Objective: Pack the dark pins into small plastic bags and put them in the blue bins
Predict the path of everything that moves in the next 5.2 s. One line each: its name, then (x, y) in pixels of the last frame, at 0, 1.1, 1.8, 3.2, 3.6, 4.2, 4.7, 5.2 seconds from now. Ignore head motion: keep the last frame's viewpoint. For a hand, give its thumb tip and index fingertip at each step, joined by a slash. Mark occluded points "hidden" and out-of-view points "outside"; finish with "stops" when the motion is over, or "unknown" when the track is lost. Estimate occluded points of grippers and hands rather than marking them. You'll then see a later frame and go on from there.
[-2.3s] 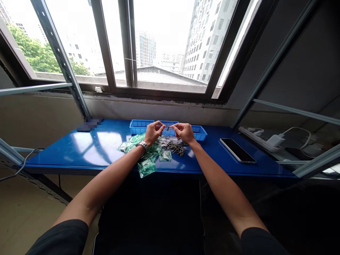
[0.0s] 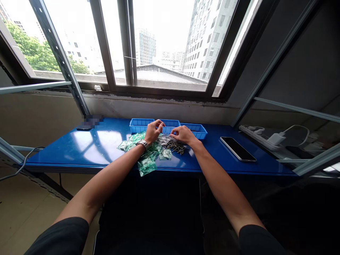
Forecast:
small clear bag with dark pin: (169, 137) (169, 128) (169, 124) (169, 127) (169, 126) (168, 124) (171, 122) hidden
right hand: (170, 135)/(172, 136) (169, 127)/(170, 130) (172, 125)/(169, 121) (172, 124)/(172, 129) (172, 124)/(170, 126) (172, 125)/(170, 124) (173, 122)/(173, 127) (172, 132)/(171, 133)

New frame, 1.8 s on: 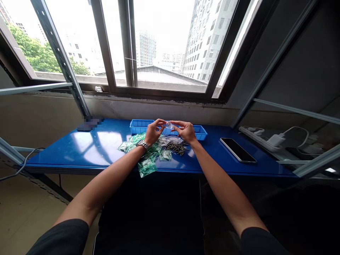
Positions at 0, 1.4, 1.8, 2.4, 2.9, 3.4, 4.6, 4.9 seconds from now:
right hand: (172, 126)/(169, 122) (171, 125)/(172, 130) (171, 125)/(169, 127) (172, 126)/(170, 125) (173, 123)/(173, 128) (172, 133)/(171, 134) (172, 125)/(171, 128) (170, 127)/(170, 130)

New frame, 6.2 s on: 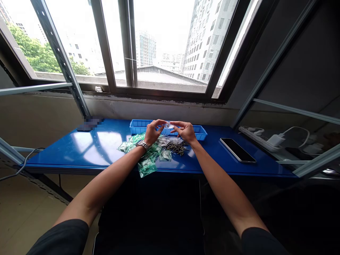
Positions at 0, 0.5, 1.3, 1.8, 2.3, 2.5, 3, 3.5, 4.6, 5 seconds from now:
small clear bag with dark pin: hidden hidden hidden hidden hidden hidden hidden (171, 139) (170, 129) (169, 129)
left hand: (165, 126)/(167, 123) (168, 127)/(166, 130) (167, 125)/(167, 126) (165, 126)/(167, 123) (167, 125)/(165, 128) (168, 125)/(164, 131) stops
right hand: (171, 126)/(170, 123) (171, 126)/(172, 132) (171, 126)/(170, 128) (172, 126)/(170, 122) (171, 126)/(171, 129) (171, 126)/(172, 132) (176, 122)/(175, 125) (171, 140)/(174, 139) (173, 127)/(173, 128) (170, 128)/(171, 130)

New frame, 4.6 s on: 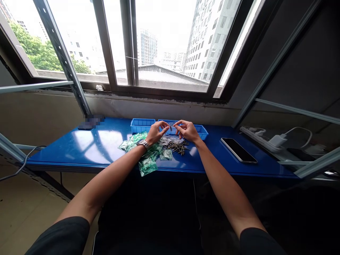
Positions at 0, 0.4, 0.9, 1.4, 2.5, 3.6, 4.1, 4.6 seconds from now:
small clear bag with dark pin: (171, 128) (170, 128) (169, 126) (169, 124) (170, 129) (170, 125) (175, 121) (172, 127)

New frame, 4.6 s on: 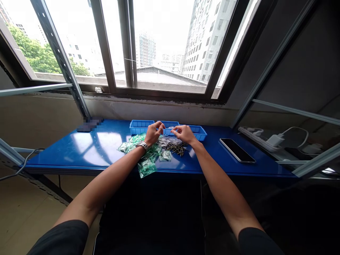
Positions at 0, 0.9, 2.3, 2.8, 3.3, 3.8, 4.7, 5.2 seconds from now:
small clear bag with dark pin: hidden (171, 134) (168, 127) stops
right hand: (171, 131)/(171, 133) (172, 131)/(173, 134) (171, 127)/(170, 129) (171, 128)/(169, 125) (171, 127)/(169, 126) (171, 127)/(170, 132) (171, 127)/(169, 124) (172, 126)/(171, 130)

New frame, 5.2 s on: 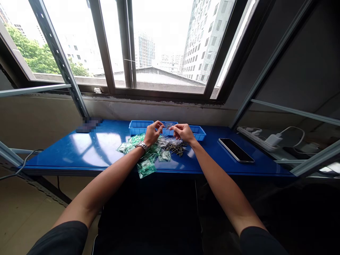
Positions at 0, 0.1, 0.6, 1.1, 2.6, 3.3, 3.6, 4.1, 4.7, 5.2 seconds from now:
small clear bag with dark pin: hidden hidden hidden (168, 140) (167, 128) (167, 125) (167, 125) (167, 127) (168, 130) (168, 129)
right hand: (171, 127)/(170, 131) (173, 125)/(172, 128) (169, 135)/(169, 136) (168, 143)/(170, 142) (170, 128)/(168, 127) (171, 127)/(168, 123) (171, 127)/(169, 123) (170, 127)/(168, 125) (171, 126)/(172, 133) (171, 126)/(170, 130)

